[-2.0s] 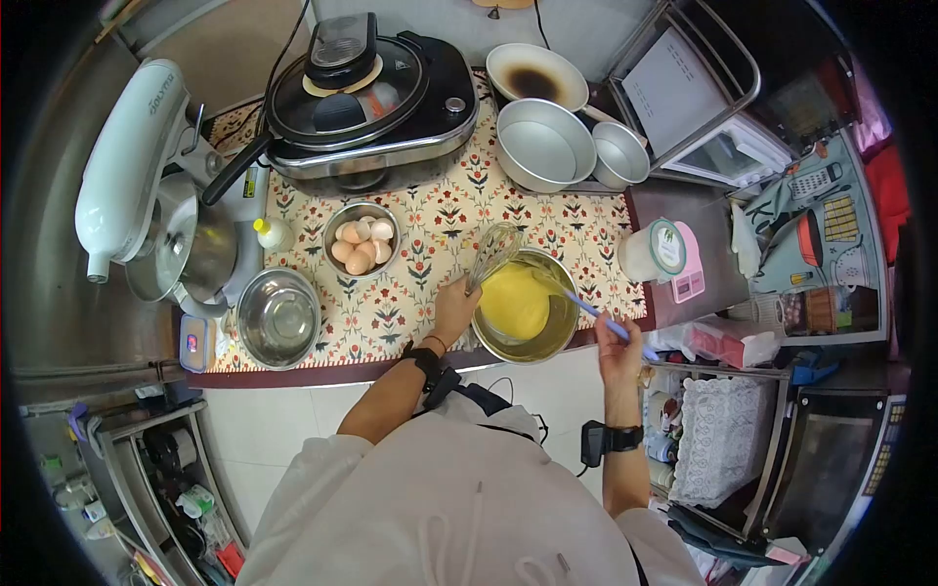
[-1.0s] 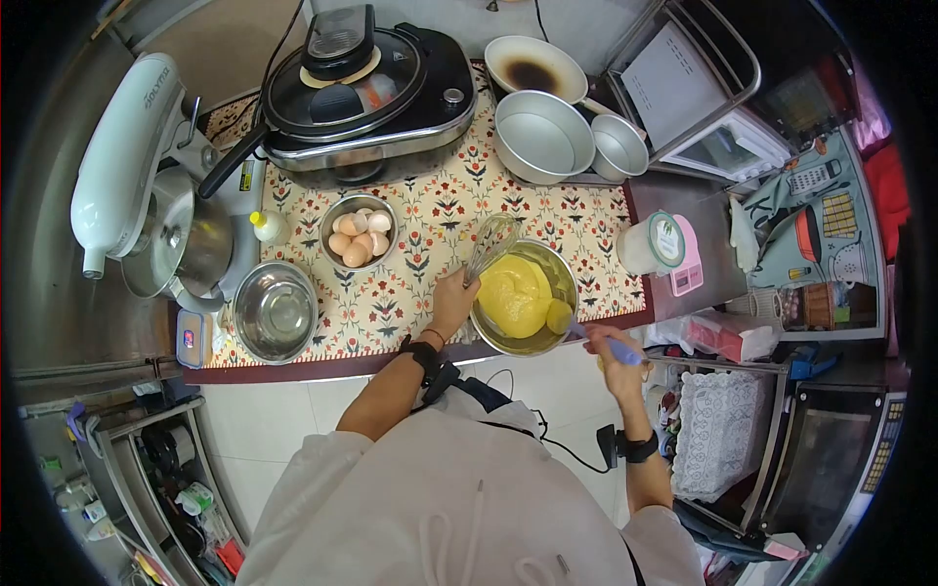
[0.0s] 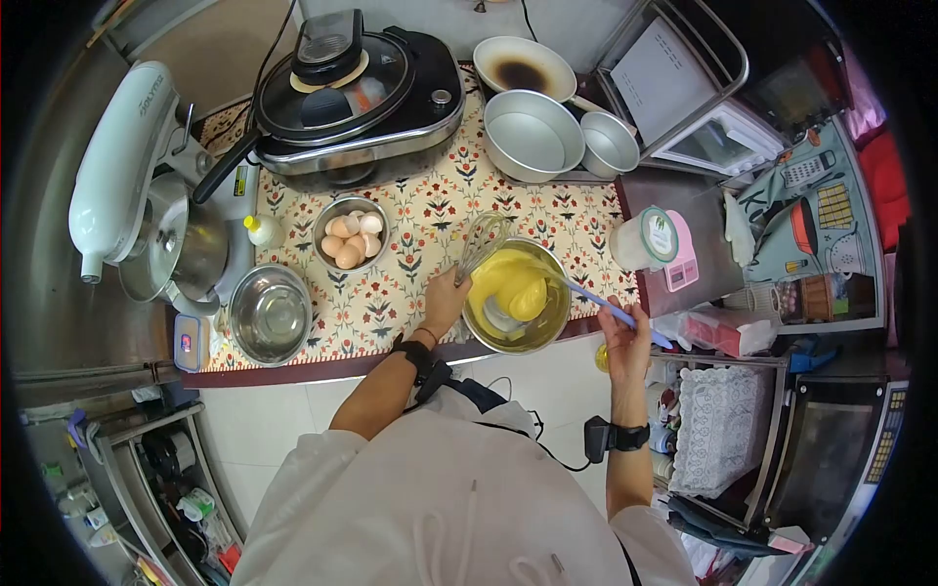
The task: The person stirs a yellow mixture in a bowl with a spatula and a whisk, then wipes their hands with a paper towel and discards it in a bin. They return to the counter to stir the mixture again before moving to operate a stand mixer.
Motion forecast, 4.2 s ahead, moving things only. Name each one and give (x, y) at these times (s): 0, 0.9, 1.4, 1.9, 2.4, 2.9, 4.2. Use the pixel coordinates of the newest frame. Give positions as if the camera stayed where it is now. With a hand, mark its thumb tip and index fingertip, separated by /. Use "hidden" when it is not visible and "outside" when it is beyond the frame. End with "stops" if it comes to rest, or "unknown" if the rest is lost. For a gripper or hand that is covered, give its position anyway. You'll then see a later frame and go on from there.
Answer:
purple-handled spatula: (604, 305) (561, 320) (545, 344) (533, 334) stops
right hand: (639, 307)/(628, 306) (566, 317)/(564, 312) (539, 356)/(538, 347) (532, 344)/(529, 340) (531, 349)/(531, 349) (534, 353)/(533, 351) (527, 353)/(526, 350)

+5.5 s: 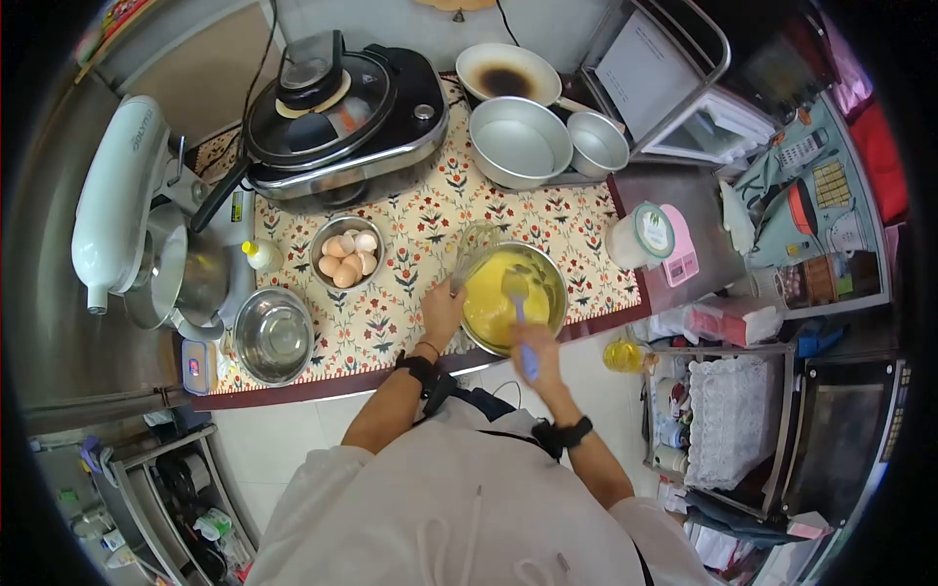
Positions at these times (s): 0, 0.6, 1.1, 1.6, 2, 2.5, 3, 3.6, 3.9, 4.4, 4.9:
purple-handled spatula: (522, 324) (539, 334) (539, 332) (546, 347) (533, 361) (531, 366) (532, 358) (556, 341) (515, 328) (521, 356) (524, 355)
right hand: (521, 342)/(521, 341) (538, 363)/(537, 360) (543, 359)/(541, 355) (555, 364)/(549, 360) (532, 374)/(530, 372) (529, 376)/(527, 373) (531, 370)/(530, 370) (561, 349)/(558, 349) (520, 333)/(516, 333) (524, 369)/(521, 367) (520, 365)/(516, 363)

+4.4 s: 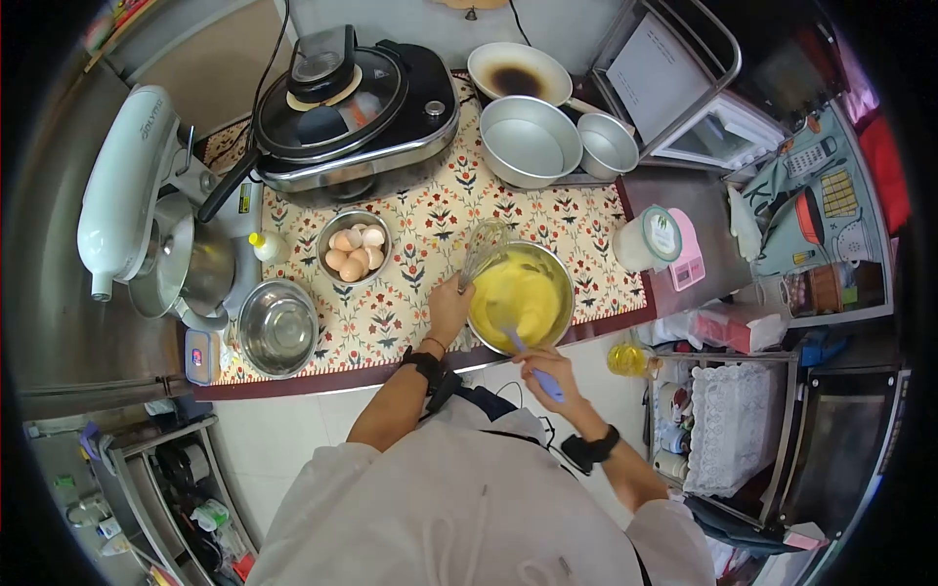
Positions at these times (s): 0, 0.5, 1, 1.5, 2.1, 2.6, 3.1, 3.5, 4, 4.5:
purple-handled spatula: (526, 355) (529, 354) (549, 353) (544, 346) (547, 292) (568, 265) (547, 342) (575, 302) (580, 318) (588, 307)
right hand: (528, 368)/(525, 366) (524, 364)/(520, 361) (552, 366)/(548, 365) (548, 357)/(542, 357) (564, 282)/(555, 292) (571, 256)/(569, 265) (562, 335)/(551, 334) (598, 301)/(590, 298) (590, 309)/(585, 311) (619, 301)/(609, 314)

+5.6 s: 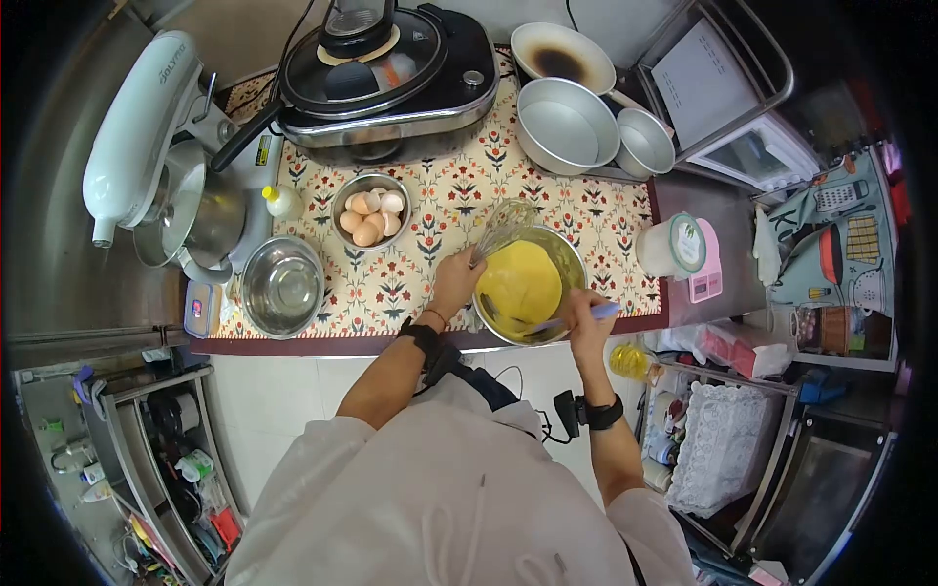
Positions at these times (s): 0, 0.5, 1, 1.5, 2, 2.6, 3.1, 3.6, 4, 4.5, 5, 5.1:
purple-handled spatula: (572, 318) (570, 307) (585, 286) (575, 288) (546, 319) (586, 327) (581, 319) (592, 310) (568, 320) (577, 314) (585, 313) (598, 302)
right hand: (574, 291)/(575, 316) (576, 286)/(578, 312) (600, 270)/(598, 293) (593, 277)/(587, 295) (559, 306)/(557, 326) (613, 305)/(607, 325) (605, 290)/(599, 312) (614, 279)/(608, 302) (581, 295)/(578, 317) (592, 290)/(587, 311) (598, 293)/(595, 310) (610, 280)/(606, 296)

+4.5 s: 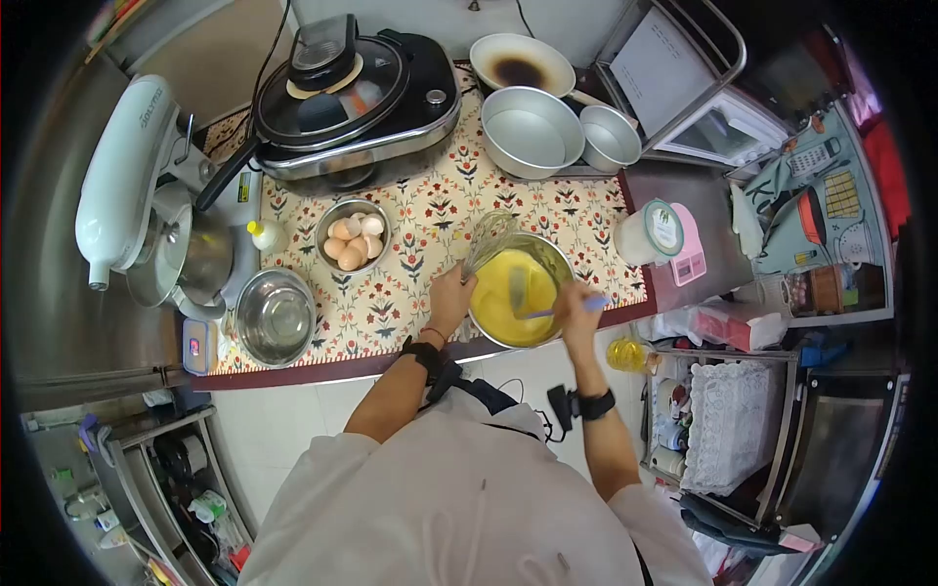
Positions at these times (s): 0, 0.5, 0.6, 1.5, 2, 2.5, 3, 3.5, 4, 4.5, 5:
purple-handled spatula: (560, 309) (566, 308) (577, 295) (557, 302) (559, 322) (567, 319) (536, 326) (541, 324) (531, 307) (574, 295) (598, 306)
right hand: (571, 284)/(569, 305) (577, 286)/(577, 303) (587, 271)/(585, 288) (562, 295)/(564, 310) (570, 299)/(571, 317) (590, 291)/(590, 311) (549, 311)/(548, 325) (566, 305)/(562, 322) (550, 294)/(546, 310) (596, 275)/(586, 297) (644, 285)/(633, 306)

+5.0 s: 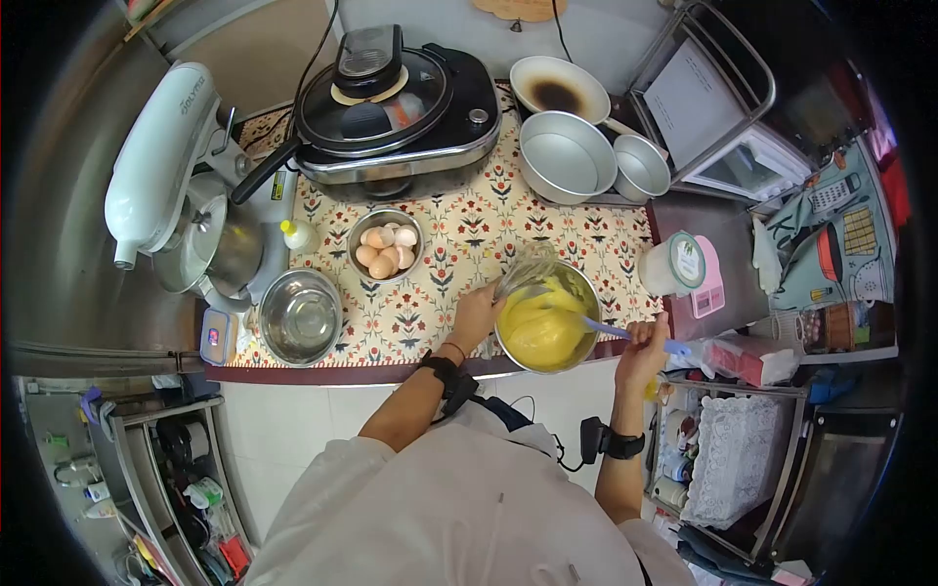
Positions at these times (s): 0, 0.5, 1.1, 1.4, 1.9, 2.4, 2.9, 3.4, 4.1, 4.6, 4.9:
purple-handled spatula: (619, 333) (610, 337) (629, 339) (622, 335) (615, 291) (611, 313) stops
wire whisk: (517, 275) (521, 299) (516, 297) (519, 285) (540, 263) (553, 291) (544, 294) (459, 268) (296, 328) (299, 329) (303, 322)
steel mixing bowl of yellow batter: (547, 316) (546, 314) (546, 315) (548, 316) (565, 309) (574, 292) stops
left hand: (507, 299)/(498, 286) (500, 318)/(499, 290) (502, 313)/(498, 293) (497, 308)/(493, 292) (528, 289)/(521, 274) (537, 311)/(525, 298) (531, 316)/(512, 304) (453, 302)/(443, 298) (308, 353)/(303, 359) stops
right hand: (666, 316)/(655, 336) (645, 323)/(636, 335) (657, 334)/(641, 335) (645, 336)/(635, 335) (641, 282)/(630, 283) (614, 359)/(605, 358) (520, 365)/(523, 361) (487, 350)/(485, 337) (512, 246)/(515, 237) (493, 245)/(486, 239) (488, 255)/(481, 248)

